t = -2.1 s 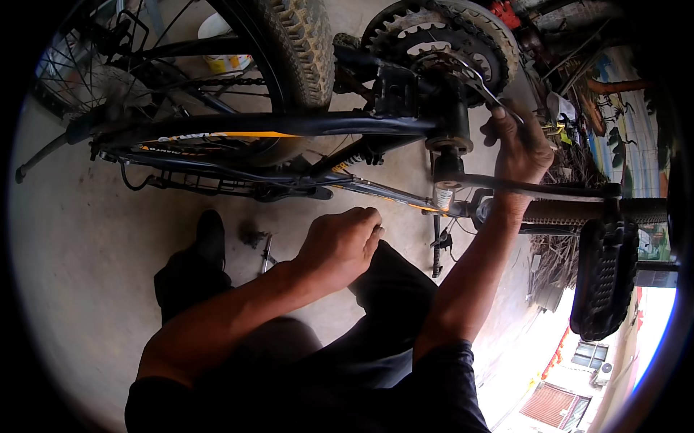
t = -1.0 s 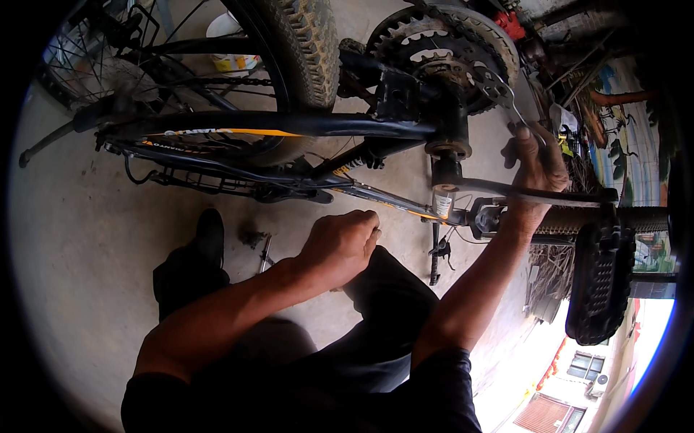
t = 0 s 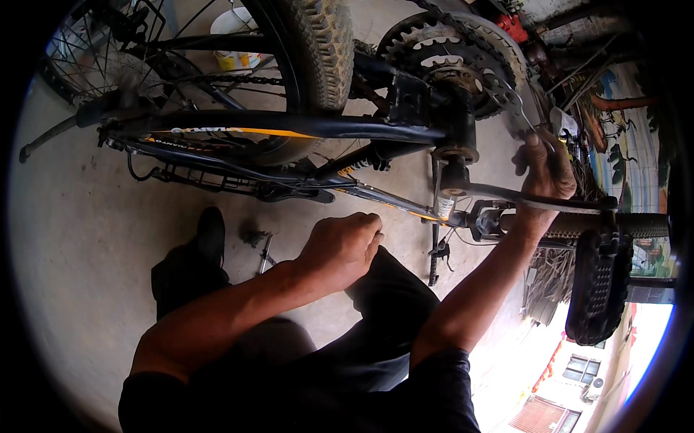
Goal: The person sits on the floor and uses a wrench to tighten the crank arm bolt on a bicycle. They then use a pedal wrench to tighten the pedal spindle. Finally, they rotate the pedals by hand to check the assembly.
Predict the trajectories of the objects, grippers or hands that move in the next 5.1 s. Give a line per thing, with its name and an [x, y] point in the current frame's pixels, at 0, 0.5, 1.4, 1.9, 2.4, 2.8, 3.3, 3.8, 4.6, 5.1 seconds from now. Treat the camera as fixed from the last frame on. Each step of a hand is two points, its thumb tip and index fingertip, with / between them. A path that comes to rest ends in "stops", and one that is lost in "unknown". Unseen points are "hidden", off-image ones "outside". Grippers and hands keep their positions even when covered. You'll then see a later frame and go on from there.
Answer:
flat metal bicycle wrench: [524, 116] [498, 112] [496, 104] [546, 130] [503, 125] [509, 137] [497, 138] [502, 158] [491, 143] [485, 140]
right hand: [528, 135]/[530, 128] [501, 129]/[507, 120] [511, 126]/[517, 117] [543, 144]/[551, 139] [515, 145]/[520, 144] [516, 152]/[519, 157] [503, 153]/[508, 155] [505, 177]/[512, 166] [495, 161]/[499, 155] [491, 158]/[493, 154]

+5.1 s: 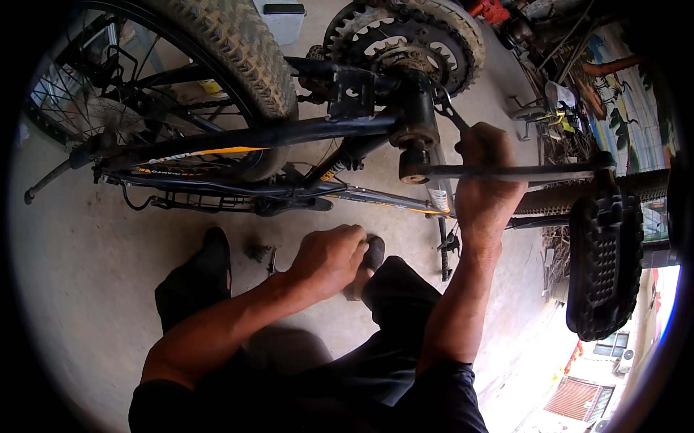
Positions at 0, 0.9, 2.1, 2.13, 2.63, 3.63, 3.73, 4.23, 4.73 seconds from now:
flat metal bicycle wrench: [459, 121] [464, 117] [472, 110] [471, 110] [474, 115] [465, 114] [460, 108] [467, 105] [466, 105]
right hand: [468, 139]/[469, 134] [472, 134]/[475, 130] [480, 122]/[484, 124] [480, 123]/[484, 123] [485, 127]/[487, 127] [474, 125]/[476, 124] [471, 121]/[474, 120] [479, 119]/[480, 122] [477, 117]/[480, 117]

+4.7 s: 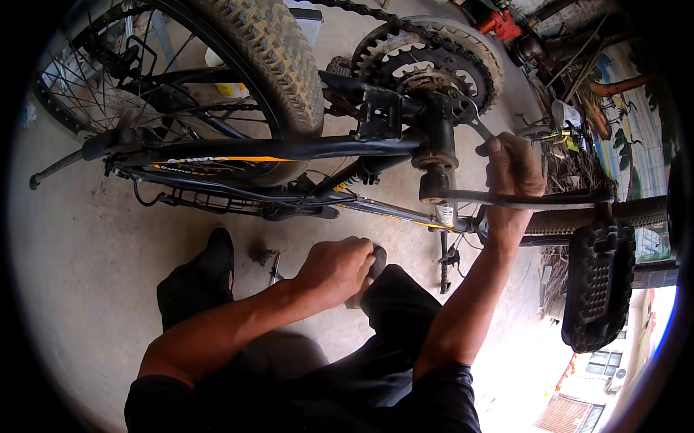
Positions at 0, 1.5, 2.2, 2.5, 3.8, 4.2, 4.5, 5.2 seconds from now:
flat metal bicycle wrench: [480, 128] [483, 129] [488, 129] [486, 127] hidden [472, 141] [471, 136] [492, 121]
left hand: [369, 259]/[365, 255] [369, 257]/[365, 252] [379, 265]/[371, 263] [379, 273]/[373, 272] [375, 292]/[361, 292] [368, 293]/[366, 288] [382, 286]/[364, 292] [374, 288]/[369, 285]

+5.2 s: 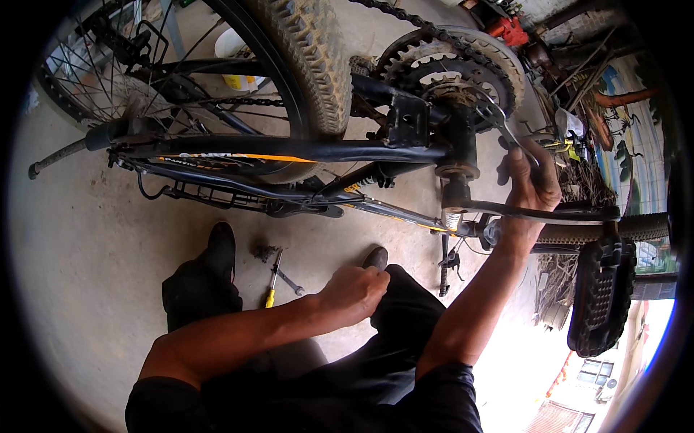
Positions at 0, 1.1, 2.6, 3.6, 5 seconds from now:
flat metal bicycle wrench: [507, 133] [495, 125] [497, 127] [503, 141] [501, 149]
right hand: [513, 145]/[516, 139] [506, 140]/[511, 133] [506, 145]/[510, 138] [513, 157]/[517, 152] [508, 166]/[509, 168]

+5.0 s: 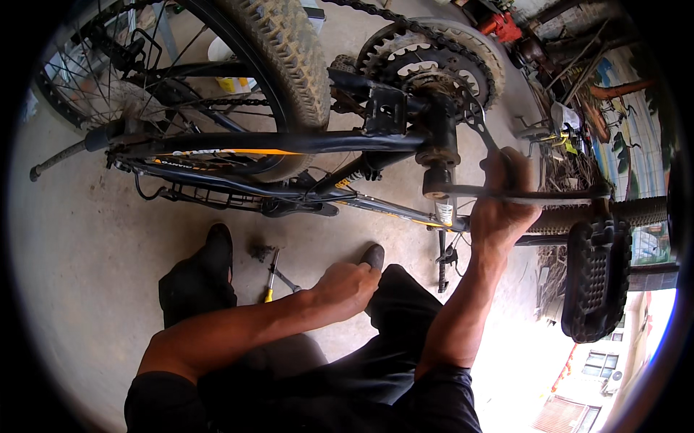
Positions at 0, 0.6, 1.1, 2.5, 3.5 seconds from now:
flat metal bicycle wrench: [486, 136] [478, 128] [483, 139] [489, 110] [501, 109]
right hand: [494, 153]/[496, 155] [490, 139]/[486, 140] [492, 150]/[491, 152] [498, 121]/[506, 116] [522, 110]/[529, 118]

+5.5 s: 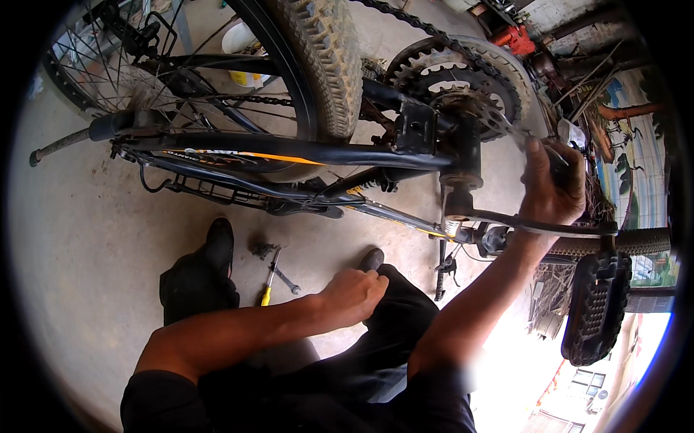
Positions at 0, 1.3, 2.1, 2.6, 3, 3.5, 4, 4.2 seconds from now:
flat metal bicycle wrench: [518, 134] [489, 127] [500, 122] [522, 130] [479, 121] [490, 119] [507, 118] [515, 116]
right hand: [528, 140]/[542, 141] [496, 140]/[509, 132] [509, 133]/[519, 131] [536, 138]/[541, 141] [500, 125]/[506, 127] [506, 128]/[515, 131] [518, 133]/[523, 128] [523, 132]/[526, 124]

